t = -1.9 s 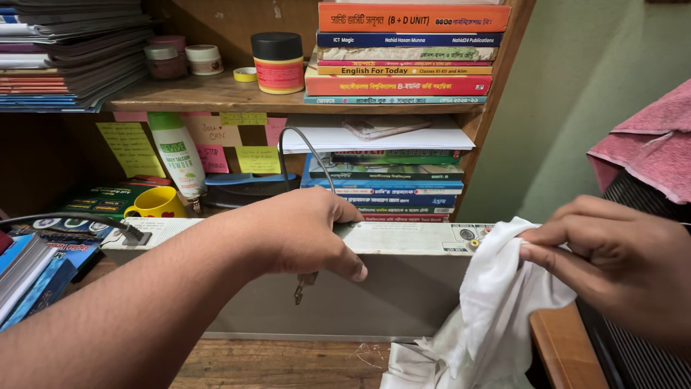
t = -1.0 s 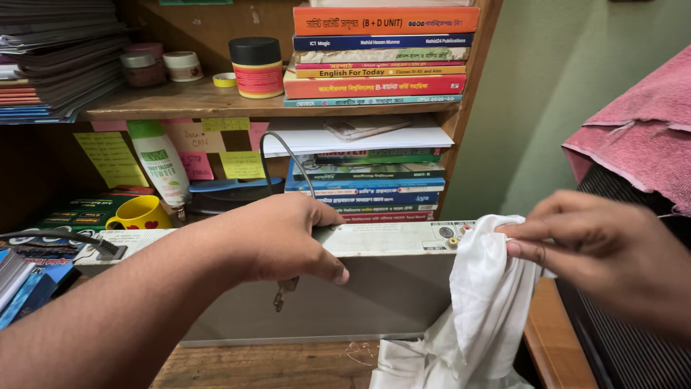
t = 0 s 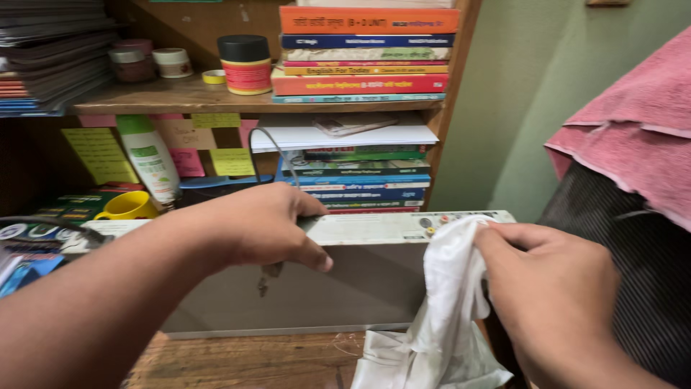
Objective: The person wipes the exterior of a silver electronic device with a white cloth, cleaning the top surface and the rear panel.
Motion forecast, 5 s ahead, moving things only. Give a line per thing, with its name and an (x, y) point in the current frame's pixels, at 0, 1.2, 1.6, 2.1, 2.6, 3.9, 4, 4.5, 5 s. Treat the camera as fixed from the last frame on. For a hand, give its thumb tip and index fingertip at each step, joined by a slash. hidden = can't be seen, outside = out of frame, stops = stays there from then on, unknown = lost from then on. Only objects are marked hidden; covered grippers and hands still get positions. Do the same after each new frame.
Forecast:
silver DVD player: (308, 283) (304, 291) (304, 292) (304, 296) (303, 295) (304, 295) (302, 296) (300, 298) (303, 302)
white cloth: (448, 313) (471, 313) (468, 314) (469, 318) (506, 279) (495, 326) (491, 324) (486, 334) (486, 332)
black power cord with plug: (259, 178) (247, 184) (243, 186) (240, 185) (240, 185) (244, 183) (241, 184) (246, 189) (248, 188)
left hand: (328, 265)/(320, 226) (327, 276)/(321, 241) (324, 280)/(319, 245) (325, 281)/(311, 261) (322, 282)/(314, 255) (326, 280)/(320, 248) (324, 281)/(321, 247) (325, 289)/(320, 250) (326, 292)/(322, 263)
right hand: (484, 235)/(493, 240) (499, 221)/(507, 215) (500, 222)/(502, 220) (518, 221)/(516, 213) (570, 115)/(564, 109) (531, 239)/(515, 228) (543, 246)/(529, 235) (514, 222)/(499, 222) (504, 219)/(480, 220)

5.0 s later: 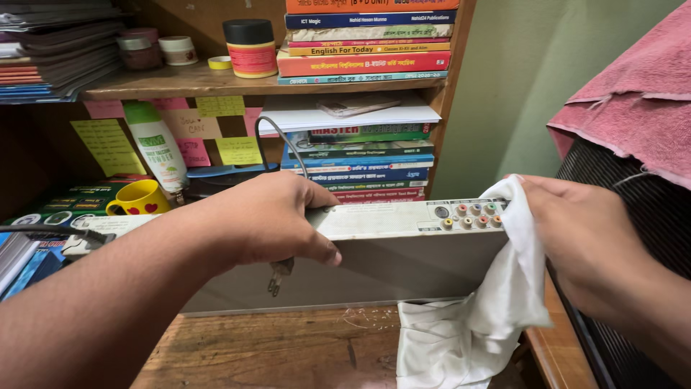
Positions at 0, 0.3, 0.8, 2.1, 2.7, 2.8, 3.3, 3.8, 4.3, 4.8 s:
white cloth: (497, 303) (499, 302) (504, 287) (394, 256) (436, 298) (428, 302) (402, 299) (465, 303) (433, 306) (481, 305)
black power cord with plug: (263, 162) (262, 161) (257, 157) (252, 160) (249, 161) (250, 160) (251, 160) (255, 153) stops
left hand: (342, 261)/(336, 237) (341, 262)/(331, 242) (335, 257)/(326, 237) (341, 255)/(336, 213) (340, 253)/(337, 218) (343, 253)/(338, 222) (342, 255)/(338, 225) (340, 247)/(336, 211) (339, 247)/(335, 217) (337, 248)/(332, 223)
right hand: (514, 192)/(490, 195) (540, 201)/(518, 195) (549, 185)/(534, 190) (390, 270)/(382, 224) (454, 259)/(444, 210) (444, 262)/(443, 213) (425, 279)/(410, 230) (511, 273)/(500, 217) (469, 296)/(462, 240) (561, 245)/(545, 205)

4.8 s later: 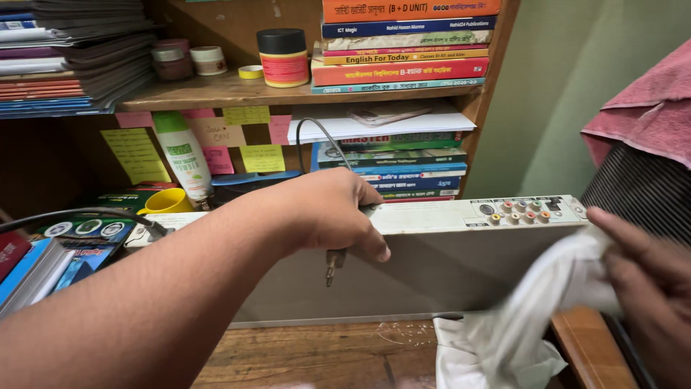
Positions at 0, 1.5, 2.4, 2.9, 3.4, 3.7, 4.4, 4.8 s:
silver DVD player: (362, 272) (364, 273) (400, 283) (385, 303) (344, 294) (353, 306) (353, 308) (351, 316)
white cloth: (524, 319) (514, 299) (633, 259) (590, 257) (499, 251) (484, 254) (465, 299) (466, 298)
black power cord with plug: (300, 162) (303, 162) (306, 192) (301, 212) (311, 213) (325, 237) (361, 239) (361, 239)
left hand: (382, 259)/(370, 234) (377, 270)/(371, 230) (383, 234)/(385, 231) (376, 258)/(377, 251) (371, 245)/(375, 245) (378, 257)/(376, 248) (370, 275)/(359, 255) (372, 277)/(359, 259)
right hand: (610, 258)/(592, 216) (540, 174)/(528, 193) outside/(633, 195) (628, 152)/(606, 169) (499, 220)/(508, 187) (436, 291)/(453, 240) (424, 327)/(440, 289) (419, 326)/(440, 288)

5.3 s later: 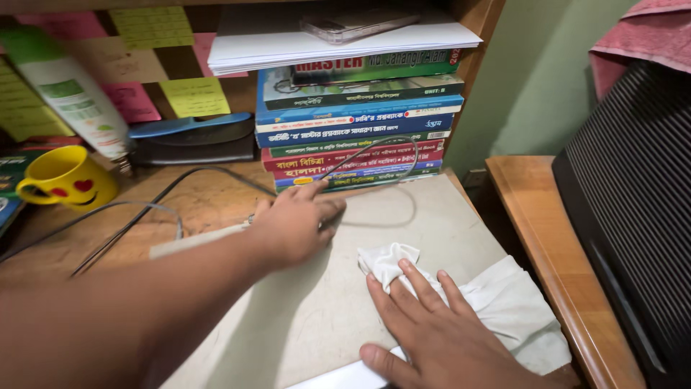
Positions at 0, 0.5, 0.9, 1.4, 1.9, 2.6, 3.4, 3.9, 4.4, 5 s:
white cloth: (475, 297) (475, 247) (480, 327) (434, 330) (366, 275) (325, 333) (281, 329) (282, 325) (227, 276) (221, 265)
black power cord with plug: (248, 182) (196, 177) (173, 189) (162, 199) (140, 212) stops
left hand: (333, 234)/(341, 204) (289, 304)/(293, 272) (285, 305)/(281, 270) (260, 331)/(269, 308) (166, 349)/(128, 312) (154, 369)/(168, 345) (140, 383)/(125, 337) (157, 377)/(143, 340) (155, 346)/(138, 325) (140, 351)/(147, 335)
right hand: (371, 351)/(378, 278) (450, 301)/(456, 235) outside/(373, 304) outside/(289, 343) (239, 336)/(242, 264) outside/(166, 387) outside/(176, 340) outside/(148, 335) (175, 310)/(158, 257) (179, 302)/(159, 250)

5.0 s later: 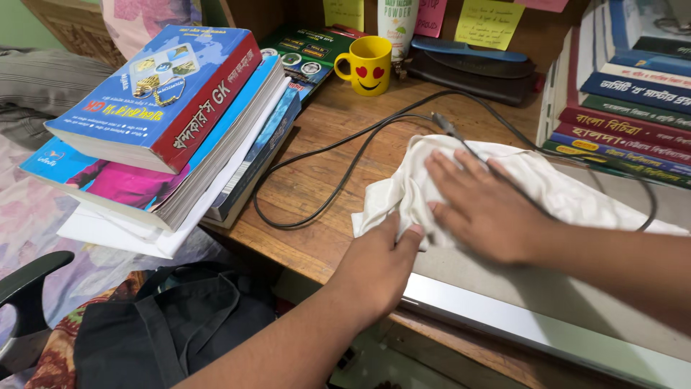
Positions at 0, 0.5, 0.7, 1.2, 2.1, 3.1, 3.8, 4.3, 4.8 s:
white cloth: (497, 194) (544, 232) (551, 237) (586, 291) (558, 254) (588, 275) (561, 245) (604, 277) (648, 290)
left hand: (416, 228)/(397, 219) (419, 213)/(391, 197) (434, 217)/(396, 198) (507, 282)/(486, 218) (523, 260)/(500, 201) (518, 263)/(495, 201) (531, 252)/(501, 193) (552, 273)/(514, 207) (584, 299)/(542, 227)
right hand: (435, 207)/(429, 156) (426, 298)/(427, 229) (445, 306)/(453, 237) (620, 373)/(634, 300) (580, 234)/(618, 189) (613, 328)/(669, 275) (580, 217)/(620, 168) (642, 299)/(687, 237) (671, 346)/outside

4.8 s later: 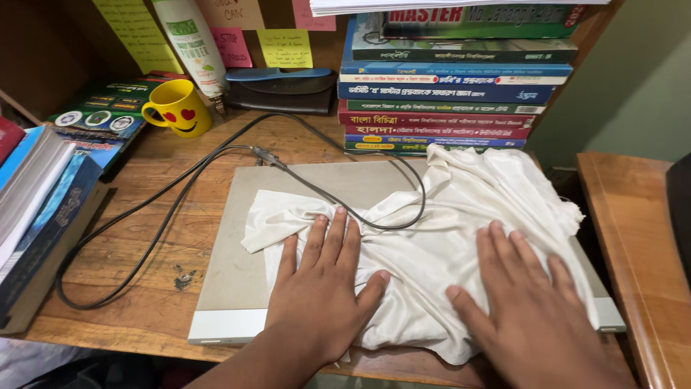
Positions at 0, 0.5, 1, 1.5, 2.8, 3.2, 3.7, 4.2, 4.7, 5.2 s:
white cloth: (432, 249) (419, 238) (425, 248) (417, 258) (390, 254) (386, 264) (375, 246) (390, 217) (423, 263) (377, 255)
left hand: (382, 275)/(350, 218) (382, 270)/(360, 215) (378, 275)/(355, 218) (344, 303)/(322, 237) (260, 351)/(214, 298) (285, 318)/(214, 236) (276, 229)/(228, 195) (346, 218)/(329, 175) (384, 304)/(377, 248) (300, 254)/(275, 203)
right hand: (458, 290)/(488, 224) (445, 218)/(468, 158) (457, 234)/(480, 175) (448, 298)/(469, 230) (332, 362)/(353, 278) (333, 356)/(351, 278) (328, 324)/(354, 253) (359, 258)/(367, 207) (454, 257)/(469, 213) (370, 252)/(406, 191)

